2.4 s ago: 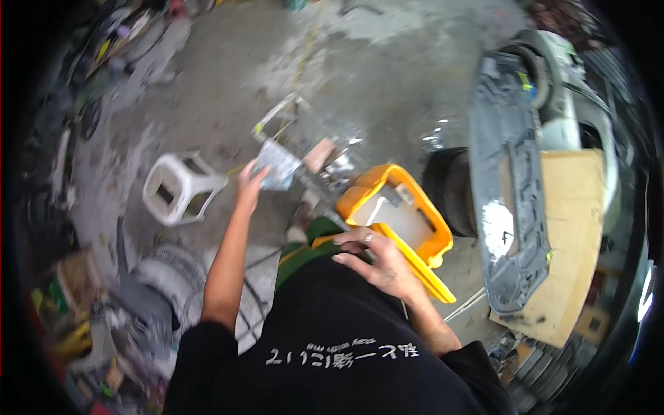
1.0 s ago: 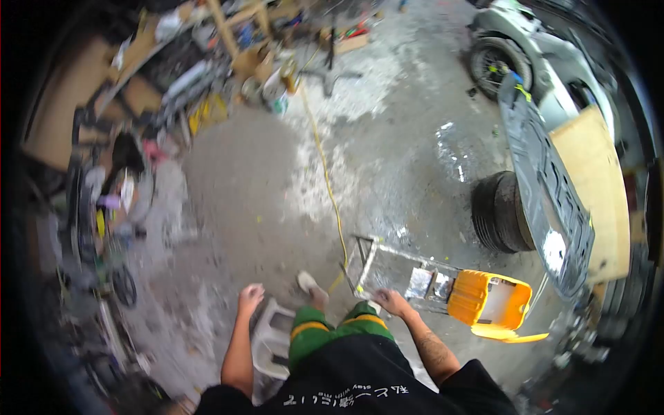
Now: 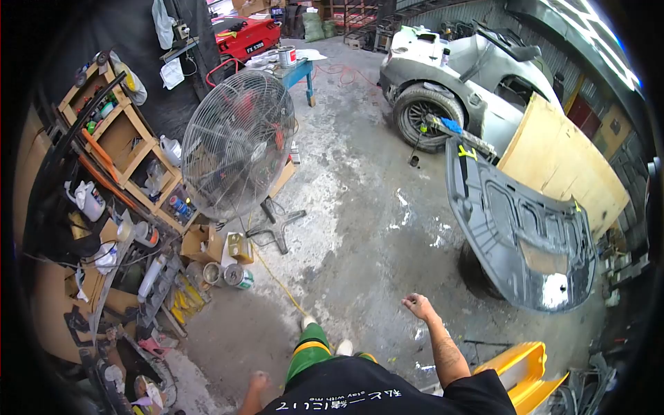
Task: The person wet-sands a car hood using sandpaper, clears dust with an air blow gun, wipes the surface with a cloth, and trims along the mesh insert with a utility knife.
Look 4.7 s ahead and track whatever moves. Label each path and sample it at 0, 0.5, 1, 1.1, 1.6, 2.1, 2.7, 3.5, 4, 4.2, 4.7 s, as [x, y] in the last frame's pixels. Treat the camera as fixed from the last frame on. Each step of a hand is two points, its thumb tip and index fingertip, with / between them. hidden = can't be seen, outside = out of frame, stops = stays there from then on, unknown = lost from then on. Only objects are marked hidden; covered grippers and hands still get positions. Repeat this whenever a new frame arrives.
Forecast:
left hand: [267, 371]/[270, 372] [296, 221]/[294, 225] [331, 144]/[329, 147] [327, 141]/[324, 145] [313, 119]/[311, 122] [335, 51]/[335, 53] [327, 40]/[328, 42] [307, 40]/[308, 41] [288, 70]/[289, 70] [285, 84]/[287, 85] [284, 99]/[286, 99]
right hand: [402, 298]/[406, 296] [401, 290]/[401, 293] [411, 174]/[413, 180] [418, 141]/[418, 145] [392, 108]/[392, 111] [387, 78]/[384, 81] [367, 50]/[368, 52] [332, 37]/[333, 39] [299, 46]/[297, 48] [299, 51]/[297, 53] [299, 52]/[298, 54]

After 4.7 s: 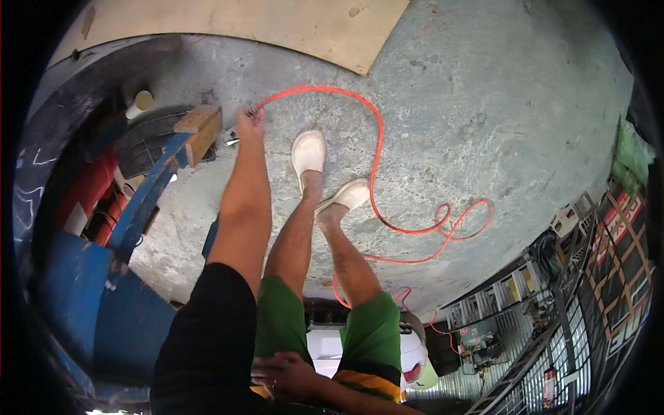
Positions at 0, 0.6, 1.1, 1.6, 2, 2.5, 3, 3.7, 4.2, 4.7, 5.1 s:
air blow gun with red hose: [239, 124] hidden outside outside outside outside [218, 400] [197, 380] [174, 375] [134, 358] [124, 350]
right hand: [268, 385]/[257, 378] [361, 390]/[360, 367] [465, 336]/[466, 327] [293, 392]/[294, 375] outside [205, 405]/[204, 400] [193, 352]/[197, 351] [122, 342]/[122, 337] [123, 330]/[124, 327] [129, 347]/[132, 346] [124, 338]/[124, 338]

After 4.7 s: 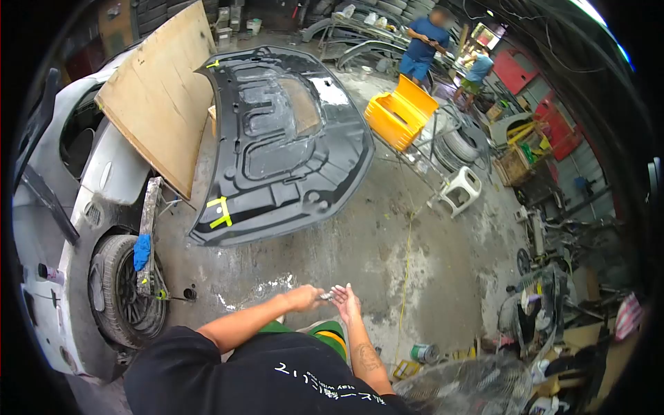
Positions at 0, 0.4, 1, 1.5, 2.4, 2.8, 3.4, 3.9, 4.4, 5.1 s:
air blow gun with red hose: [325, 296] [393, 231] [393, 133] [374, 103] [350, 85] [345, 84] [344, 84] [334, 89] [319, 96] [303, 43]
left hand: [325, 301]/[324, 292] [398, 234]/[393, 226] [396, 134]/[391, 134] [374, 107]/[370, 105] [353, 86]/[348, 87] [348, 85]/[343, 86] [348, 83]/[343, 87] [337, 87]/[333, 92] [318, 91]/[325, 100] [305, 44]/[304, 51]
right hand: [348, 282]/[336, 285] [390, 226]/[386, 231] [393, 133]/[389, 138] [367, 101]/[365, 104] [349, 81]/[342, 84] [344, 76]/[338, 80] [338, 81]/[332, 82] [335, 89]/[333, 83] [333, 92]/[326, 92] [366, 99]/[352, 115]

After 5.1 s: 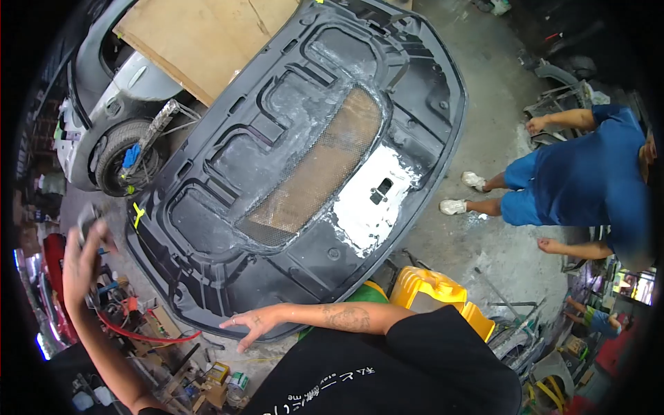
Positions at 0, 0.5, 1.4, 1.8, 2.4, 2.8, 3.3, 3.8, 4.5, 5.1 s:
air blow gun with red hose: [89, 223] [340, 132] [344, 167] [307, 278] [304, 318] [307, 330] [186, 353] [101, 330] [86, 285] [89, 283]
left hand: [98, 222]/[104, 230] [355, 136]/[340, 144] [352, 166]/[339, 169] [320, 279]/[309, 286] [315, 323]/[303, 320] [317, 333]/[312, 325] [190, 353]/[196, 350] [100, 324]/[107, 325] [87, 282]/[91, 287] [90, 275]/[92, 281]
right hand: [241, 347]/[223, 321] [369, 177]/[372, 167] [388, 189]/[393, 175] [422, 264]/[430, 253] [379, 393]/[377, 390] [383, 385]/[381, 381] [320, 362]/[319, 355] [188, 304]/[194, 295] [110, 253]/[116, 248] [119, 175]/[124, 166]

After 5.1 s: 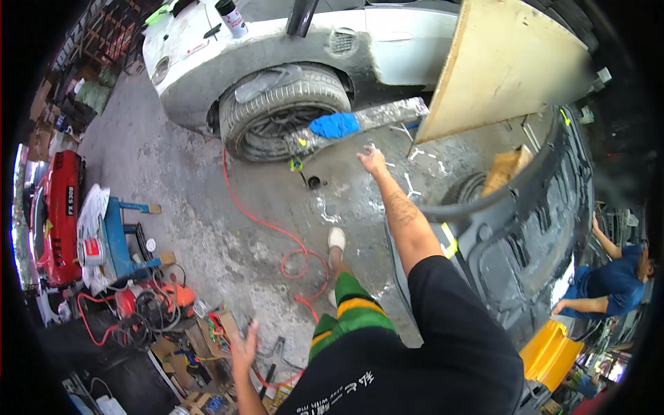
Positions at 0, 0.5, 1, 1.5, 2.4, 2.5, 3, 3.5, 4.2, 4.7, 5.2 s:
air blow gun with red hose: [243, 337] [252, 237] [491, 73] hidden [539, 89] [548, 92] [583, 115] [589, 123] [564, 130] [558, 126] [567, 144]
blue cloth: [334, 126] [335, 118] [509, 156] [523, 321] [578, 238] [584, 208] [575, 145] [583, 167] [572, 187] stops
left hand: [256, 323]/[254, 332] [266, 230]/[269, 240] [497, 61]/[500, 109] unknown
right hand: [355, 151]/[363, 142] [348, 120]/[352, 120] [525, 162]/[524, 158] [534, 353]/[531, 349] [587, 244]/[587, 251] [586, 206]/[586, 210] [569, 151]/[572, 154] [581, 196]/[583, 199] [567, 181]/[570, 185] [563, 164]/[564, 167] [564, 165]/[565, 168]

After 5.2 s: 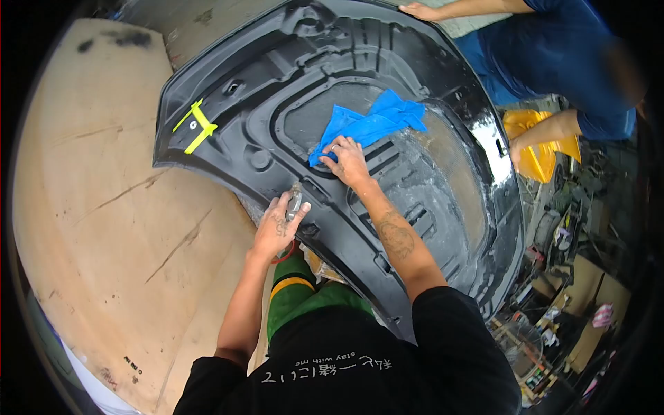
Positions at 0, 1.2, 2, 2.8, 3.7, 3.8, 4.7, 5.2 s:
air blow gun with red hose: [294, 203] [313, 198] [310, 196] [306, 171] [362, 131] [365, 132] [451, 114] [456, 109]
blue cloth: [368, 124] [378, 129] [380, 123] [378, 125] [396, 118] [397, 117] [441, 125] [442, 128]
left hand: [306, 203]/[290, 196] [326, 195]/[301, 210] [320, 196]/[296, 203] [328, 168]/[297, 189] [381, 125]/[357, 146] [387, 127]/[358, 144] [457, 122]/[436, 119] [456, 115]/[442, 112]
right hand: [323, 157]/[327, 151] [325, 163]/[324, 153] [340, 134]/[345, 129] [340, 146]/[344, 141] [402, 112]/[417, 102] [403, 112]/[416, 105] [447, 120]/[455, 111] [449, 120]/[456, 114]

